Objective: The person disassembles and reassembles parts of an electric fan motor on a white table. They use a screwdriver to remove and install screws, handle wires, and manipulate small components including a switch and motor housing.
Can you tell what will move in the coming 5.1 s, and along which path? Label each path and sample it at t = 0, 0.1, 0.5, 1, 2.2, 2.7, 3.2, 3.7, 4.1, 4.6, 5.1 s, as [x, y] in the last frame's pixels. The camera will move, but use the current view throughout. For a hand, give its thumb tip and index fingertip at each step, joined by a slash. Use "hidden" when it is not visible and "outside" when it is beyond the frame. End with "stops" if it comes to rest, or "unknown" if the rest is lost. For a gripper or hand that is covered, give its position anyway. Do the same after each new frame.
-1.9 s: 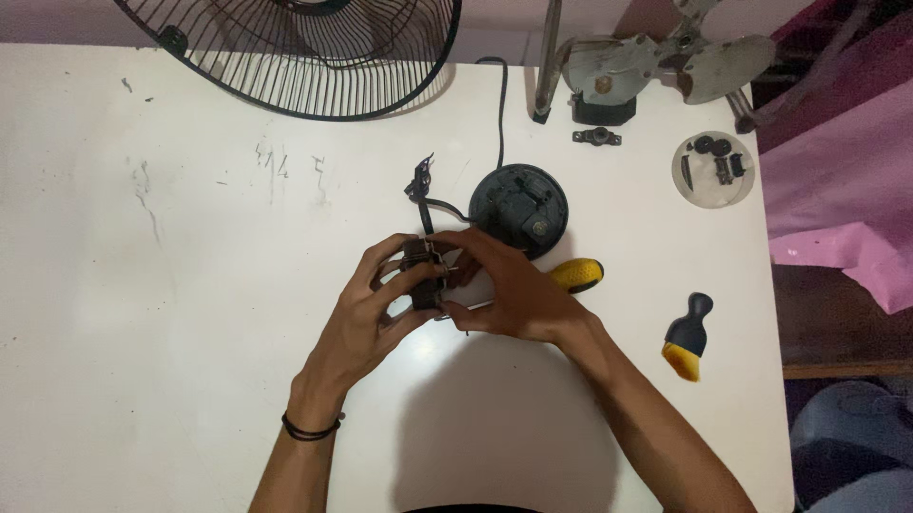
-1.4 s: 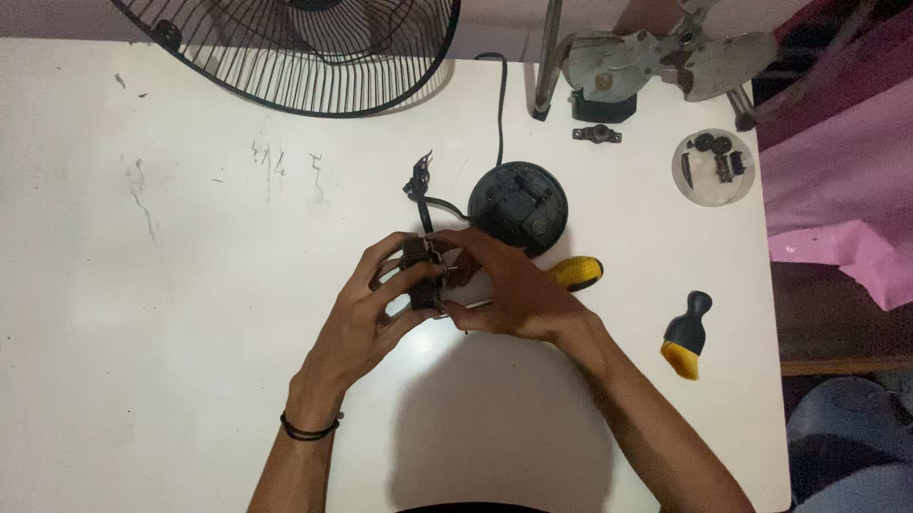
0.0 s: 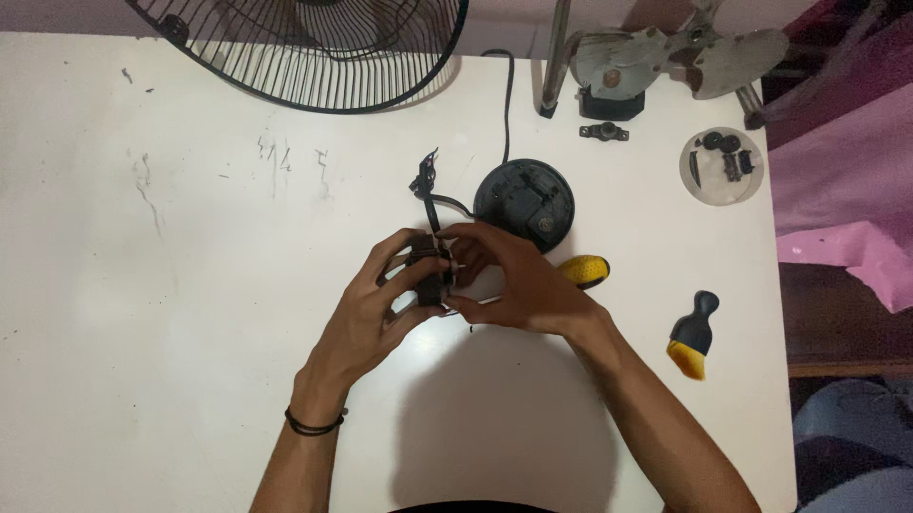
small metal bearing bracket: [448, 268] [450, 269] [455, 269] [465, 271] [590, 255] [632, 200] [636, 164] [612, 150] stops
left hand: [442, 315]/[447, 264] [441, 316]/[446, 265] [440, 318]/[444, 267] [441, 315]/[446, 262] [572, 294]/[584, 265] [616, 220]/[612, 203] [616, 175]/[620, 158] [597, 147]/[603, 131] [593, 138]/[601, 126] [590, 141]/[590, 133] [591, 141]/[591, 132]
right hand: [454, 314]/[440, 233] [457, 313]/[443, 234] [461, 313]/[449, 236] [466, 308]/[456, 235] [584, 280]/[594, 236] [654, 217]/[645, 205] [656, 181]/[647, 167] [634, 153]/[631, 145] [631, 149]/[632, 137] [623, 162]/[630, 146] [627, 160]/[636, 144]

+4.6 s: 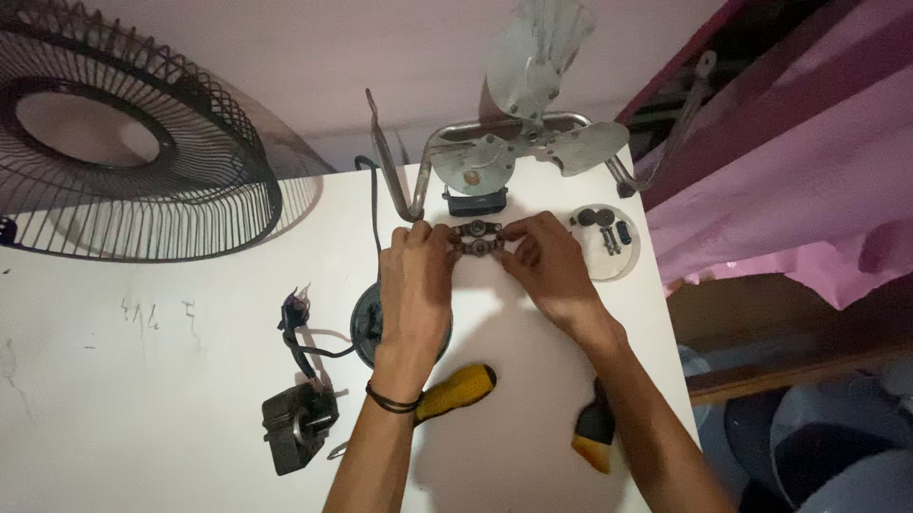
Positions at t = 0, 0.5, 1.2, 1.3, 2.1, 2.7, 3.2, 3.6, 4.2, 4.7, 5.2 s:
cylindrical metal rotor with shaft: [307, 426] [307, 426] [307, 426] [307, 426] [307, 426] [307, 426] [322, 417] stops
dark motor stator block with wires: [290, 429] [290, 429] [290, 429] [290, 429] [290, 429] [290, 429] [307, 420] [305, 418] [312, 417] stops
left hand: [451, 250]/[452, 241] [452, 250]/[452, 240] [454, 250]/[452, 237] [453, 252]/[450, 237] [470, 393]/[469, 370] [253, 433]/[252, 418] [290, 434]/[285, 417] [288, 435]/[281, 422] [289, 435]/[287, 427] stops
right hand: [499, 256]/[503, 237] [501, 253]/[510, 234] [500, 254]/[507, 236] [498, 254]/[508, 238] [464, 376]/[453, 363] [340, 417]/[344, 402] [348, 419]/[345, 401] [351, 416]/[347, 398] [361, 409]/[356, 397] [355, 417]/[346, 396] [356, 411]/[352, 390]

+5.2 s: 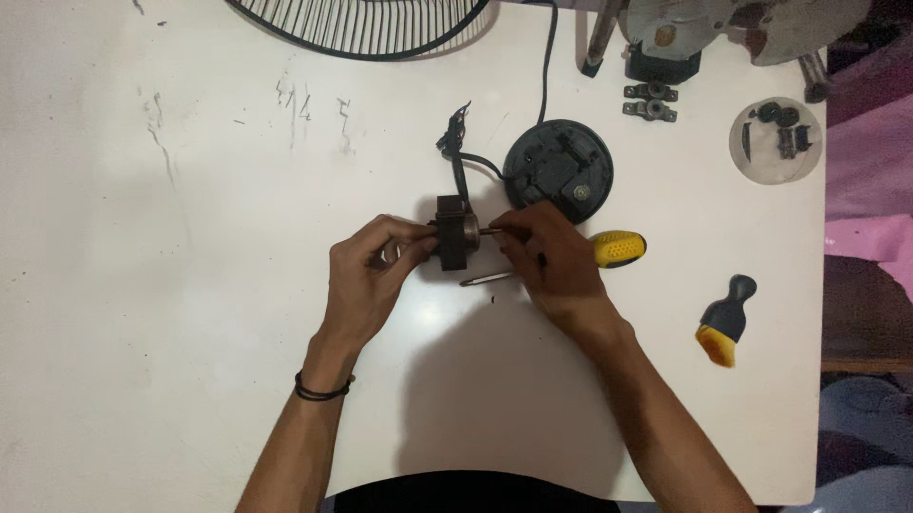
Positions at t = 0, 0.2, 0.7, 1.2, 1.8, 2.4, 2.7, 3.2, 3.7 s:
cylindrical metal rotor with shaft: [469, 232] [470, 233] [474, 232] [470, 228] [476, 232] [485, 233] [524, 239] [597, 255] [683, 223]
left hand: [430, 245]/[431, 238] [430, 243]/[431, 237] [433, 248]/[434, 232] [435, 249]/[444, 215] [408, 231]/[412, 208] [419, 235]/[425, 216] [487, 272]/[491, 249] [591, 284]/[595, 233] [656, 248]/[679, 198]
right hand: [500, 240]/[500, 220] [503, 249]/[500, 223] [503, 242]/[497, 227] [505, 234]/[497, 220] [511, 225]/[502, 219] [521, 224]/[511, 219] [562, 223]/[544, 224] [631, 237]/[610, 238] [710, 231]/[702, 212]

